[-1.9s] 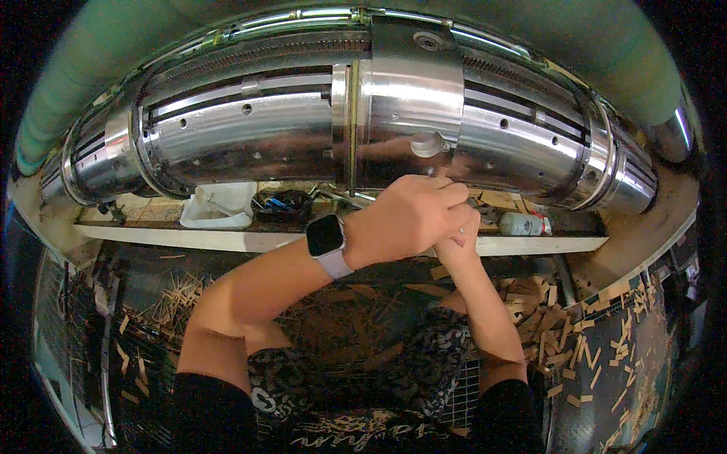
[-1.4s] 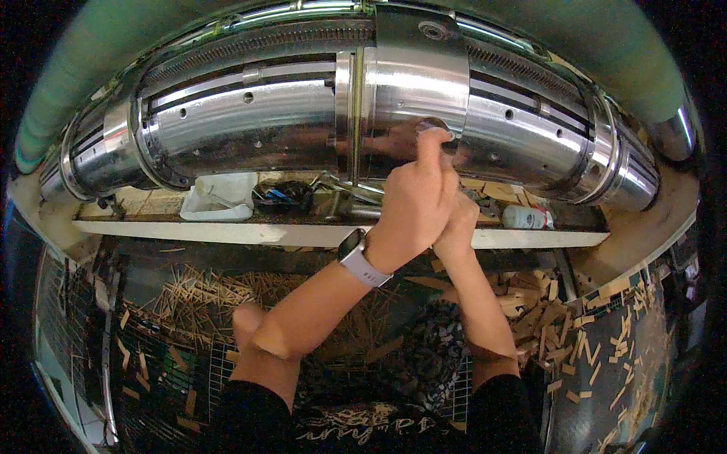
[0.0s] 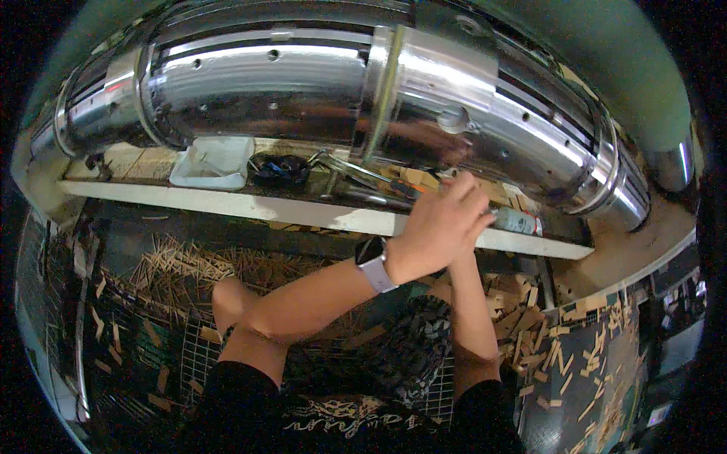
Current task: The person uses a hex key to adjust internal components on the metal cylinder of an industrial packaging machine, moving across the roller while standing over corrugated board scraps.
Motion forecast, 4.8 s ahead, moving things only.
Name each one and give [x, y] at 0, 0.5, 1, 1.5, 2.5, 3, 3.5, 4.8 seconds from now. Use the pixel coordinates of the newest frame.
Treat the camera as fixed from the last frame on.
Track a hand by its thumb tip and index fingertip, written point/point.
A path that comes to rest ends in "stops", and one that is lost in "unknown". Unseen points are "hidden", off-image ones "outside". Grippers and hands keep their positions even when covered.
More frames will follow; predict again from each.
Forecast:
silver L-shaped hex key: hidden hidden hidden [429, 182] [512, 209] [516, 206] [522, 210] [538, 216]
left hand: [489, 222]/[477, 206] [499, 223]/[488, 209] [475, 191]/[463, 169] [431, 192]/[437, 171] [431, 224]/[446, 198] [429, 224]/[444, 198] stops
right hand: [437, 197]/[445, 191] [452, 201]/[457, 190] [430, 191]/[434, 181] [407, 194]/[413, 174] [517, 208]/[508, 203] [525, 205]/[514, 199] [521, 214]/[510, 215] [540, 221]/[544, 225]

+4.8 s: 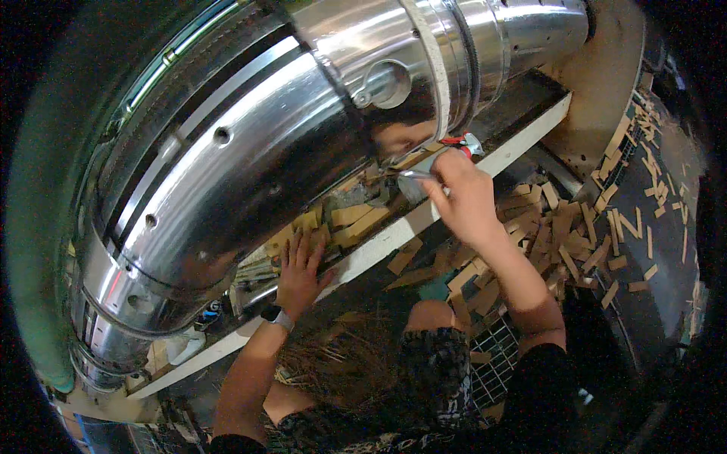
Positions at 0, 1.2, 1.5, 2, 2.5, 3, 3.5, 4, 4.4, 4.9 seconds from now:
silver L-shaped hex key: [418, 176] [439, 166] [429, 174] [440, 169] [440, 178] [439, 177] [449, 166] [444, 157] [425, 175] [443, 192]
right hand: [426, 180]/[439, 175] [413, 166]/[416, 171] [406, 178]/[406, 166] [418, 173]/[420, 163] [423, 177]/[420, 163] [453, 170]/[422, 162] [485, 152]/[440, 157] [467, 144]/[452, 141] [451, 186]/[428, 162] [444, 190]/[436, 186]

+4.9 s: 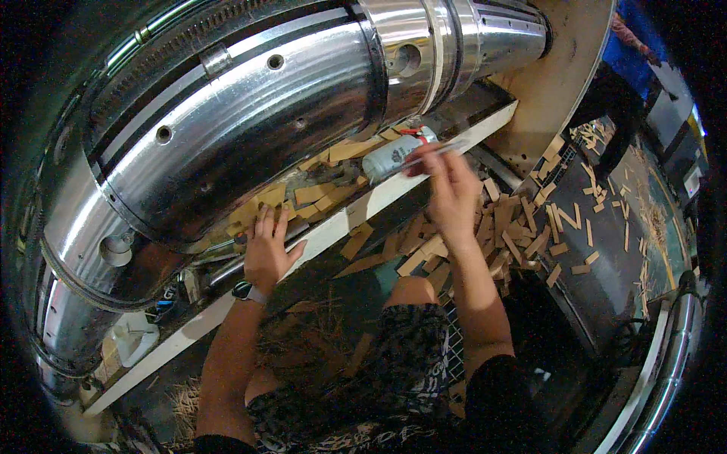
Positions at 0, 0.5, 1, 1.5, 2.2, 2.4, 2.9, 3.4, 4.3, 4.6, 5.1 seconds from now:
silver L-shaped hex key: [426, 158] [377, 170] [366, 164] [376, 146] [412, 139] [416, 126] [469, 113] [432, 117] [437, 112] [439, 111] [440, 120]
left hand: [302, 240]/[285, 206] [304, 241]/[285, 206] [302, 240]/[285, 207] [298, 245]/[281, 208] [301, 246]/[290, 209] [298, 244]/[287, 210] [302, 240]/[288, 206] [311, 237]/[308, 206] [447, 87]/[436, 88] [463, 116]/[450, 112] [455, 122]/[456, 116]
right hand: [428, 155]/[418, 153] [385, 153]/[374, 166] [385, 141]/[366, 156] [376, 146]/[359, 175] [418, 145]/[435, 145] [419, 128]/[435, 123] [453, 125]/[448, 118] [415, 121]/[415, 117] [408, 128]/[412, 114] [414, 123]/[416, 110] [417, 124]/[418, 113]

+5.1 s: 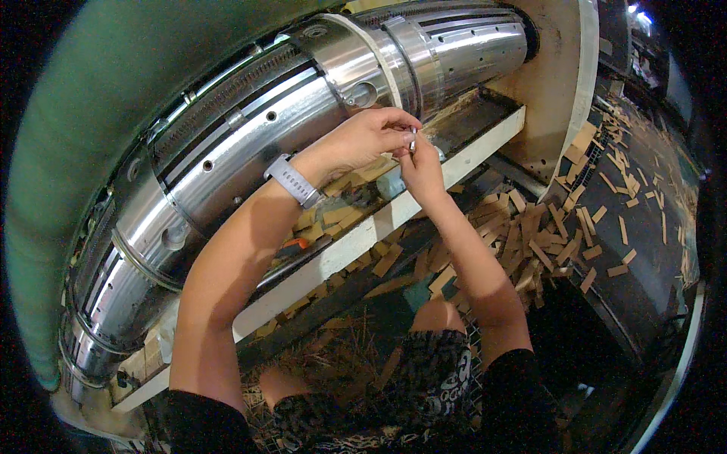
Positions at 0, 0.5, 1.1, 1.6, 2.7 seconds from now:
left hand: [413, 137]/[419, 132] [407, 150]/[403, 141] [391, 148]/[404, 144] [377, 191]/[372, 150] [289, 273]/[280, 271]
right hand: [399, 146]/[398, 136] [391, 155]/[390, 150] [398, 168]/[390, 164] [400, 119]/[406, 113] unknown

